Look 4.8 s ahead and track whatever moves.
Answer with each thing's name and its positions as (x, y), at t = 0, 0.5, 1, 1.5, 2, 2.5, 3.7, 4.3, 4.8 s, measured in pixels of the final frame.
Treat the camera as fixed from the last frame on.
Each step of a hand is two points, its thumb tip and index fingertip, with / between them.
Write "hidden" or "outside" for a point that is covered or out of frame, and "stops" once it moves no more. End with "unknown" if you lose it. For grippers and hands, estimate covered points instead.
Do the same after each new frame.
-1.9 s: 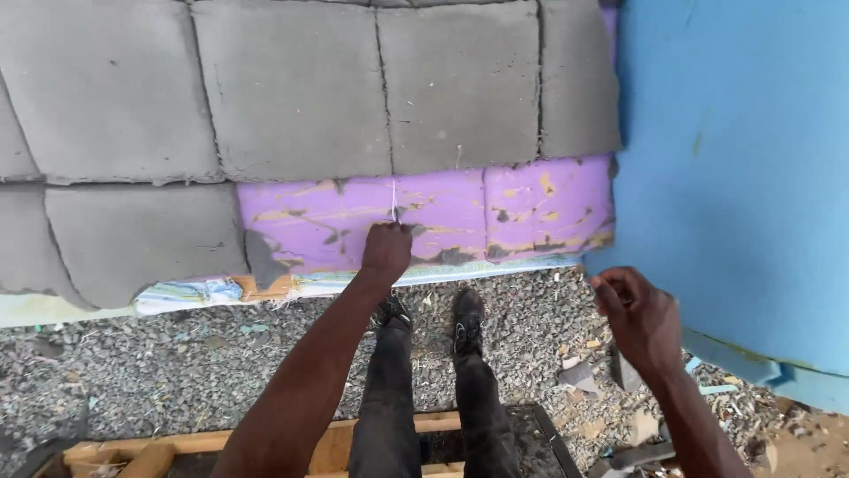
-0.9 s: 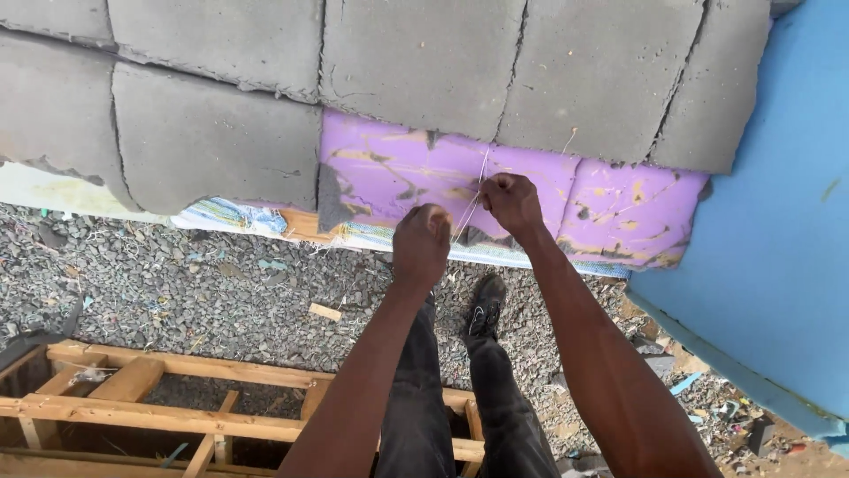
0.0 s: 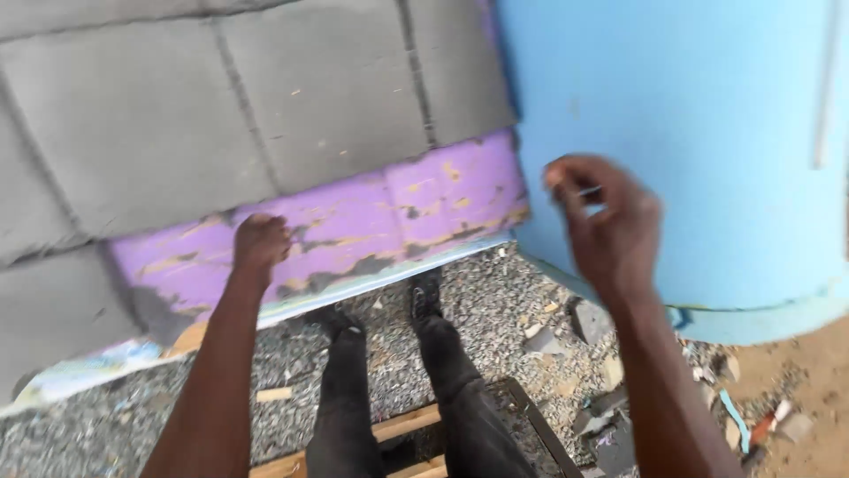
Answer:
hacksaw blade: (828, 93) (516, 174) (321, 225) (328, 269) (363, 254) (382, 257) (355, 269) (419, 310) (358, 330)
left hand: (269, 219)/(280, 225) (256, 221)/(256, 212) (259, 378)/(278, 395) (301, 471)/(295, 469) (368, 257)/(369, 254) (370, 260)/(367, 259) (366, 257)/(362, 261) (361, 270)/(367, 255) (279, 343)/(228, 340)
right hand: (552, 176)/(551, 170) (752, 108)/(749, 111) (387, 252)/(381, 239) (396, 274)/(392, 267) (414, 263)/(412, 267) (421, 286)/(417, 293) (383, 297)/(384, 302) (431, 318)/(431, 321) (394, 352)/(394, 350)

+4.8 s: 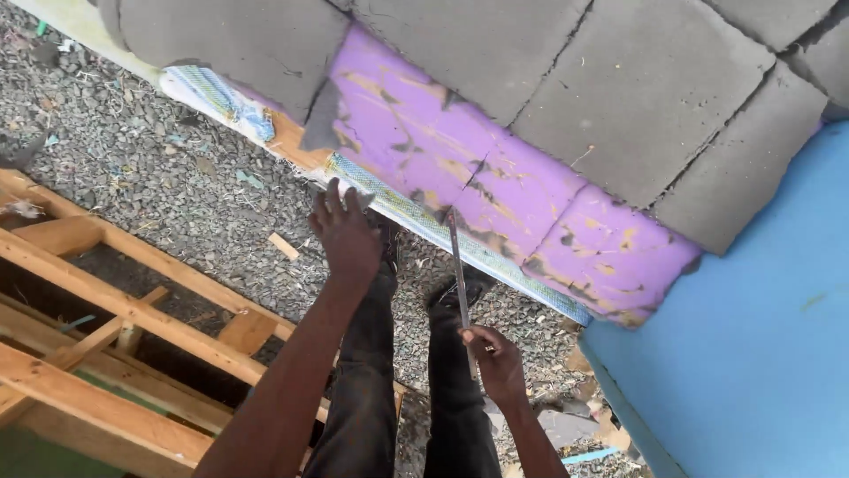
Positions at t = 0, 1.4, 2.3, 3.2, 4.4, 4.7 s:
hacksaw blade: (462, 289) (469, 226) (460, 191) (462, 185) (431, 242) (436, 200)
left hand: (378, 230)/(350, 190) (458, 224)/(460, 218) (458, 220)/(451, 220) (452, 224)/(443, 237) (433, 217)/(430, 218) (431, 210)/(415, 208)
right hand: (468, 333)/(460, 329) (466, 277)/(455, 284) (455, 252)/(447, 262) (460, 241)/(448, 253) (427, 284)/(417, 295) (425, 253)/(418, 262)

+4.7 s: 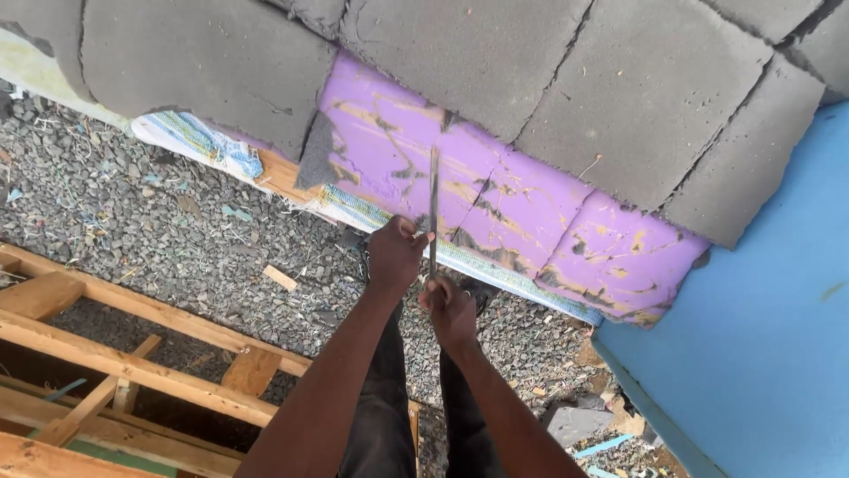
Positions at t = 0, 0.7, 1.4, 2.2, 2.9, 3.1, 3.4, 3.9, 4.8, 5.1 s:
hacksaw blade: (432, 223) (433, 219) (431, 247) (419, 265) (516, 224) (506, 221) stops
grey foam square: (464, 50) (464, 50) (464, 50) (464, 50) (464, 50) (464, 50) (464, 50) (476, 10) stops
left hand: (431, 236)/(414, 236) (423, 233)/(424, 238) (418, 229)/(420, 227) (319, 213)/(306, 206) (386, 169)/(381, 153) (456, 41)/outside (470, 0)/outside (478, 1)/outside outside outside
right hand: (430, 283)/(424, 291) (431, 278)/(422, 297) (433, 295)/(424, 300) (425, 319)/(420, 318) (538, 280)/(553, 263) (583, 230)/(582, 234) (587, 51)/(599, 31) outside (515, 3)/outside (522, 9)/outside

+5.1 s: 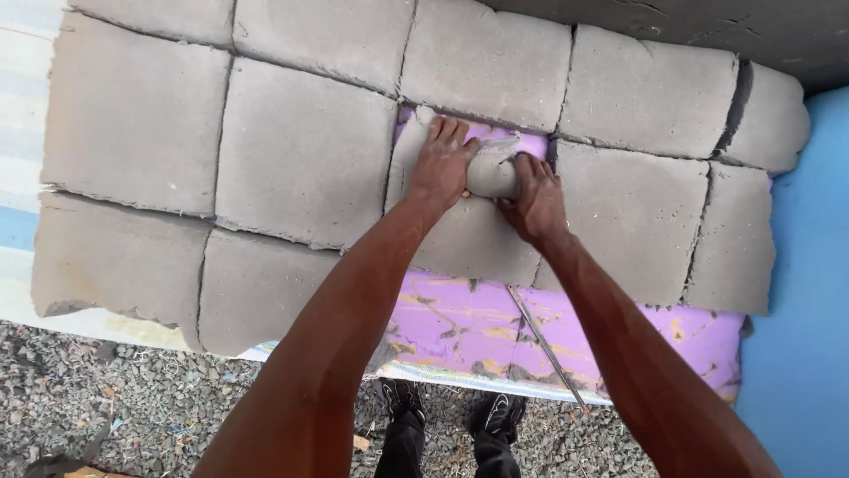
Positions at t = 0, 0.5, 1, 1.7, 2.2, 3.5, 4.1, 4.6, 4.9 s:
grey foam square: (467, 202) (464, 208) (455, 230) (424, 428) outside outside stops
left hand: (474, 188)/(475, 143) (458, 227)/(458, 183) (452, 231)/(462, 208) (427, 469)/(426, 454) outside (586, 248)/(609, 160) (582, 239)/(597, 150) (588, 227)/(609, 201) (601, 217)/(602, 212)
right hand: (500, 203)/(513, 167) (508, 243)/(521, 217) (495, 277)/(508, 237) outside outside (649, 251)/(692, 186) (631, 220)/(652, 149) (652, 234)/(662, 220) (634, 255)/(633, 196)

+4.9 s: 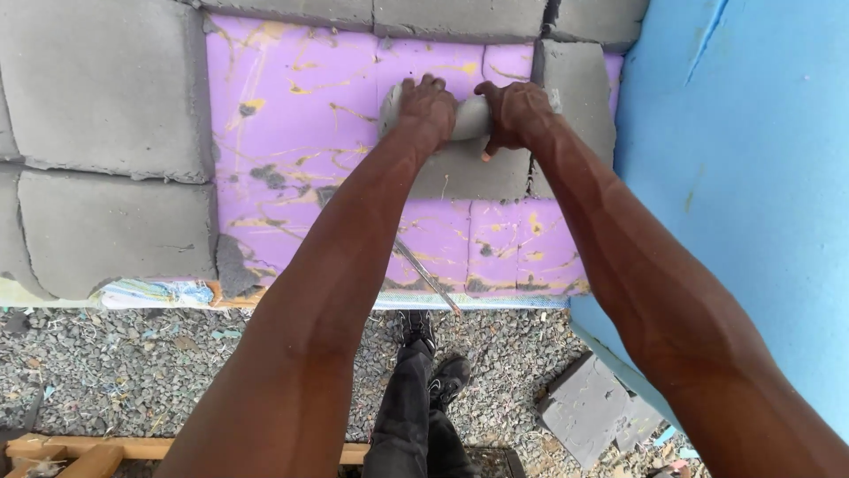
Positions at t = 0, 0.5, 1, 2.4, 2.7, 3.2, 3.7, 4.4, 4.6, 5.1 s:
grey foam square: (467, 133) (471, 169) (458, 161) (598, 449) (610, 405) stops
narrow grey foam piece: (577, 113) (577, 113) (577, 113) (577, 113) (577, 113) (577, 113) (577, 113) (561, 132) (561, 134) (571, 136)
left hand: (446, 117)/(451, 113) (458, 157)/(447, 169) (460, 171)/(474, 121) (543, 462)/(560, 413) (499, 420)/(505, 388) (486, 348)/(475, 324) (476, 267)/(477, 240) (564, 107)/(575, 38) (559, 84)/(573, 43) (550, 109)/(558, 90)
right hand: (485, 154)/(478, 91) (491, 203)/(486, 153) (486, 201)/(481, 118) outside/(639, 469) outside (490, 408)/(500, 429) (546, 308)/(541, 307) (566, 102)/(604, 53) (572, 102)/(606, 51) (607, 94)/(597, 76)

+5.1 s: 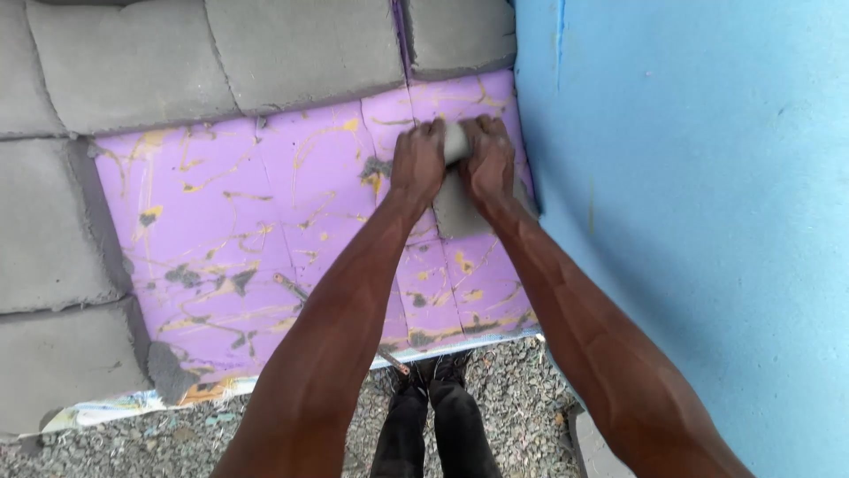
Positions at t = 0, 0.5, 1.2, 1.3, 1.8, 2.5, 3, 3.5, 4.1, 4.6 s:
narrow grey foam piece: (464, 173) (469, 194) (468, 162) (467, 146) (462, 172) (475, 186) (533, 435) (571, 458) hidden hidden
small rounded grey foam piece: (462, 36) (462, 36) (462, 36) (462, 36) (462, 36) (462, 36) (462, 36) (462, 36) (462, 36) (441, 32)
left hand: (438, 150)/(438, 130) (454, 218)/(455, 164) (454, 190)/(451, 133) (459, 189)/(446, 139) (437, 177)/(441, 156) (454, 176)/(454, 171) (503, 435)/(519, 358) (437, 261)/(434, 220) (429, 104)/outside (428, 67)/(417, 23)
right hand: (466, 133)/(456, 115) (473, 241)/(471, 145) (475, 186)/(483, 165) (473, 188)/(480, 163) (475, 180)/(480, 164) (477, 194)/(489, 187) outside/(569, 457) (561, 470)/(546, 472) (448, 139)/(487, 58) (447, 63)/(454, 18)

